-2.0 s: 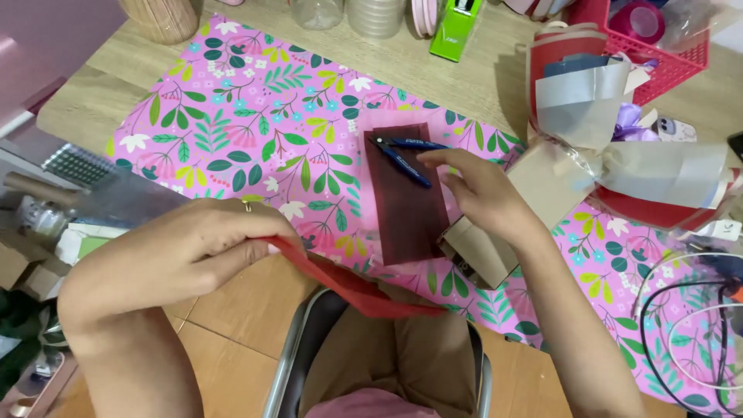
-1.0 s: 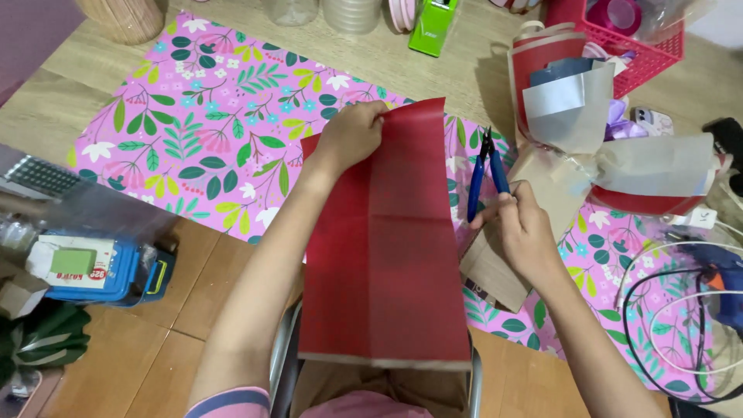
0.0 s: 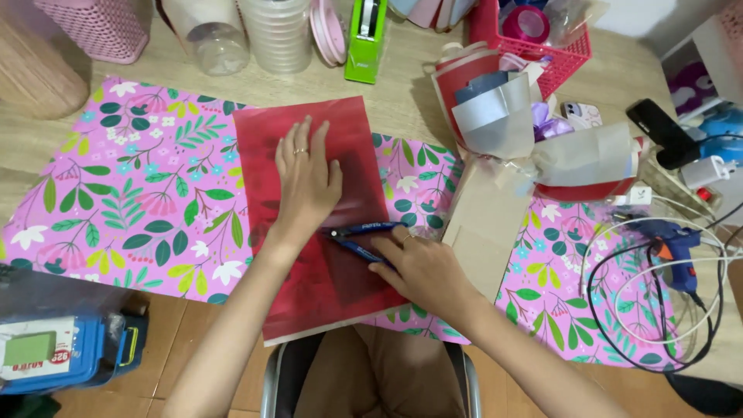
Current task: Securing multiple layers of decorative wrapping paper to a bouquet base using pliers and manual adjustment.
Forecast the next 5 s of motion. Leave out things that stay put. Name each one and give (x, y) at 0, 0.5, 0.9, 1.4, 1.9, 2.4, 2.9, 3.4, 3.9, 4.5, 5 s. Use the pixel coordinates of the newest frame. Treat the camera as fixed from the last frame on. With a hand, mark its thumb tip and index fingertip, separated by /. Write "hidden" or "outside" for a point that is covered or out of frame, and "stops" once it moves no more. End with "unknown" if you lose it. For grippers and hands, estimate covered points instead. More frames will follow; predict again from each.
paper bouquet with cardboard base: (505, 172) (505, 172) (532, 178) (621, 106) (643, 62) (465, 139) (497, 194) (504, 224) (504, 230) (501, 235) (496, 231)
left hand: (333, 164)/(325, 127) (390, 256)/(379, 217) (389, 250)/(390, 221) (427, 258)/(441, 247) (576, 319)/(590, 297) (473, 204)/(462, 173) (493, 259)/(462, 220) (513, 287)/(471, 238) (507, 295)/(468, 244) (497, 296)/(461, 244) (496, 291)/(457, 244)
right hand: (374, 263)/(378, 247) (457, 306)/(431, 286) (479, 297)/(480, 314) (733, 307)/(728, 307) outside (563, 326)/(566, 309) (524, 278)/(524, 270) (526, 284)/(523, 275) (525, 294)/(522, 288) (512, 291)/(518, 283) (519, 272)/(512, 273)

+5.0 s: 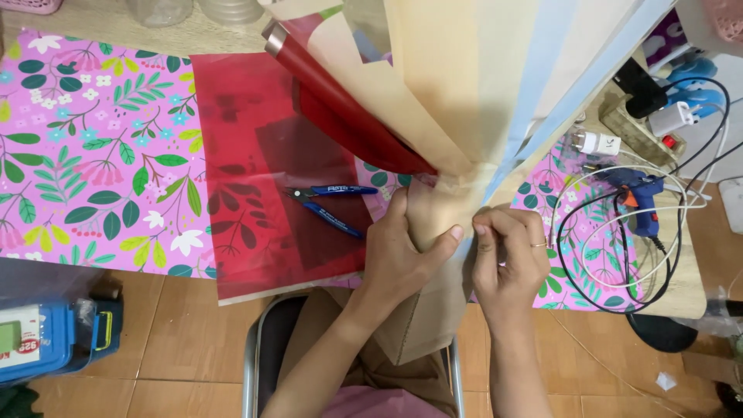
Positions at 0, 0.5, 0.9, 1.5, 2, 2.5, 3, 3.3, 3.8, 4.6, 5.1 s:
paper bouquet with cardboard base: (462, 179) (453, 172) (450, 168) (452, 163) (453, 162) (435, 151) (435, 148) (437, 147) (442, 152) (445, 155) (461, 159)
frosted translucent paper strip: hidden hidden hidden hidden hidden (486, 217) (492, 204) (502, 201) (502, 205) (508, 208) (522, 200)
crumpled clear tape piece: hidden hidden hidden (481, 259) (470, 272) (493, 280) (516, 275) hidden hidden (516, 292) hidden
left hand: (460, 236)/(422, 193) (451, 227)/(416, 192) (444, 222)/(419, 202) (446, 220)/(427, 206) (444, 216)/(427, 202) (423, 207)/(404, 175) (420, 206)/(402, 174) (421, 206)/(404, 174) (427, 208)/(409, 177) (431, 212)/(414, 179) (446, 216)/(429, 187)
right hand: (483, 216)/(476, 217) (485, 229)/(474, 236) (483, 258)/(476, 256) (498, 277)/(492, 275) (489, 291)/(483, 295) (503, 292)/(525, 282) (532, 282)/(544, 269) (551, 284)/(560, 279) (549, 268)/(538, 257) (522, 296)/(545, 268) (508, 255)/(503, 227)

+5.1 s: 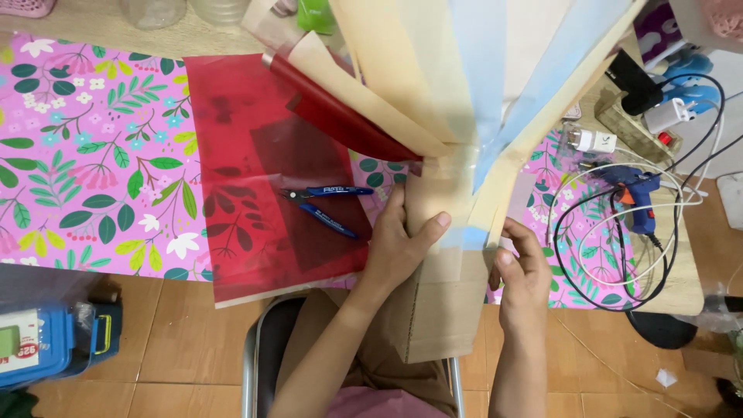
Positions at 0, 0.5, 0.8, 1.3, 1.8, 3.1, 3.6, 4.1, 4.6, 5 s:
paper bouquet with cardboard base: (459, 157) (501, 160) (521, 158) (505, 156) (489, 160) (460, 160) (466, 157) stops
frosted translucent paper strip: (520, 197) (428, 236) (386, 210) (170, 168) (252, 178) (264, 186) (252, 186) stops
left hand: (444, 214)/(427, 186) (446, 226)/(447, 221) (345, 195)/(350, 182) (181, 207)/(165, 175) (304, 215)/(292, 210) (296, 194)/(272, 153) (272, 196)/(281, 167) (417, 312)/(431, 295) (254, 231)/(190, 201) (277, 232)/(277, 184)
right hand: (506, 253)/(501, 225) (523, 233)/(488, 207) (534, 220)/(531, 197) (521, 216)/(534, 188) (516, 213)/(524, 190) (485, 211)/(494, 188) (546, 222)/(576, 190) (411, 297)/(403, 271) (341, 263)/(333, 204) (352, 250)/(344, 186)

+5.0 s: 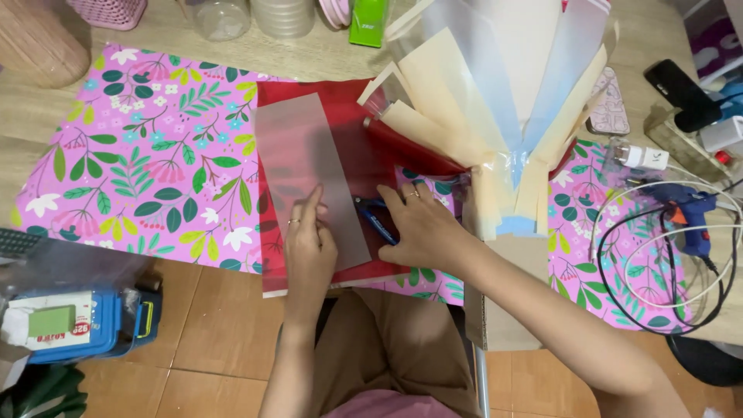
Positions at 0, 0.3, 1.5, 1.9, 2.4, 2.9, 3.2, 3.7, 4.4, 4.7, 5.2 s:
blue-handled cutting pliers: (375, 214) (463, 225) (537, 214) (559, 224) (543, 200) (547, 211) (549, 211) (550, 214) (548, 224) (541, 219) (539, 212)
frosted translucent paper strip: (310, 186) (311, 183) (360, 193) stops
left hand: (318, 231)/(321, 186) (357, 223)/(336, 195) (388, 200)/(379, 173) (443, 214)/(445, 204) (507, 237)/(475, 189) (505, 237)/(477, 240) (505, 243)/(476, 242) (506, 245)/(473, 244) (506, 249)/(469, 243) (502, 251)/(465, 245) (502, 247)/(464, 240)
right hand: (388, 253)/(382, 191) (478, 262)/(437, 198) (535, 243)/(520, 202) (578, 224)/(548, 206) (553, 214)/(541, 193) (561, 206)/(544, 197) (565, 202)/(539, 212) (568, 205)/(541, 210) (564, 215)/(540, 222) (555, 213)/(539, 217) (545, 229)/(530, 212)

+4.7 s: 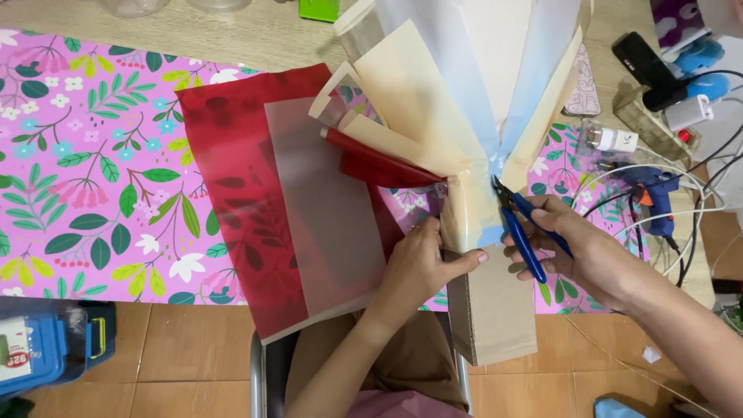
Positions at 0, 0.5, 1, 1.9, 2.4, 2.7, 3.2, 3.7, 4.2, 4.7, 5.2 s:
blue-handled cutting pliers: (522, 221) (520, 212) (509, 233) (548, 244) (528, 275) (527, 276) (524, 277) (560, 233) (532, 236) (545, 246) (545, 246)
crumpled clear tape piece: hidden hidden hidden hidden hidden hidden (504, 259) (428, 263) (445, 239) (484, 264) (505, 269)
left hand: (484, 259)/(444, 251) (484, 254)/(442, 247) (478, 208)/(446, 224) (492, 242)/(489, 235) (513, 262)/(517, 252) (506, 270)/(517, 266) (509, 272)/(509, 271) (416, 231)/(416, 235) (421, 223)/(419, 229) (464, 244)/(463, 251) (450, 245)/(451, 248)
right hand: (536, 212)/(518, 215) (526, 230)/(509, 210) (509, 257)/(497, 222) (535, 270)/(564, 226) (520, 294)/(545, 253) (518, 302)/(541, 256) (514, 299)/(537, 256) (543, 254)/(569, 219) (523, 257)/(539, 228) (472, 276)/(495, 245) (500, 270)/(499, 250)

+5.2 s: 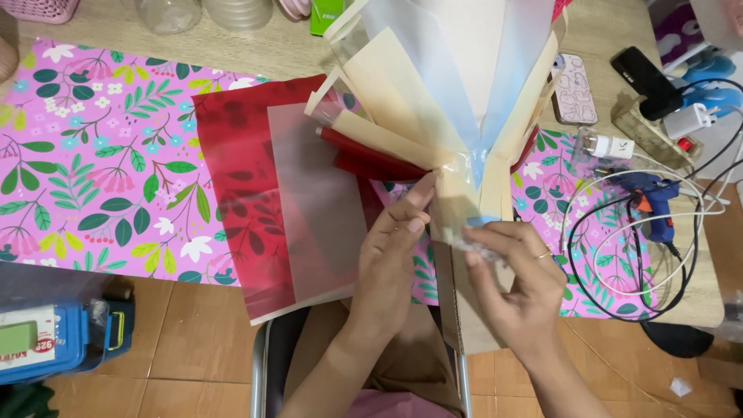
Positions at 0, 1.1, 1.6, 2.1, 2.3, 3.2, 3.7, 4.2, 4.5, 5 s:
paper bouquet with cardboard base: (470, 163) (470, 163) (470, 163) (470, 163) (470, 163) (473, 165) (472, 165) (483, 165) (489, 167) (489, 168)
crumpled clear tape piece: (478, 247) (495, 252) (502, 256) (523, 262) hidden hidden hidden hidden hidden hidden
left hand: (425, 221)/(425, 223) (471, 253)/(476, 253) (492, 282)/(495, 260) (425, 260)/(437, 228) (419, 257)/(433, 229) (433, 208)/(427, 178) (429, 184)/(432, 174) (444, 178)/(447, 171) (451, 176)/(453, 176) (443, 185)/(453, 184)
right hand: (474, 249)/(473, 230) (484, 251)/(484, 252) (503, 258)/(500, 268) (528, 263)/(529, 238) (538, 257)/(538, 264) (454, 255)/(512, 199) (443, 265)/(496, 206) (450, 262)/(508, 213) (451, 264)/(513, 218) (454, 263)/(513, 218)

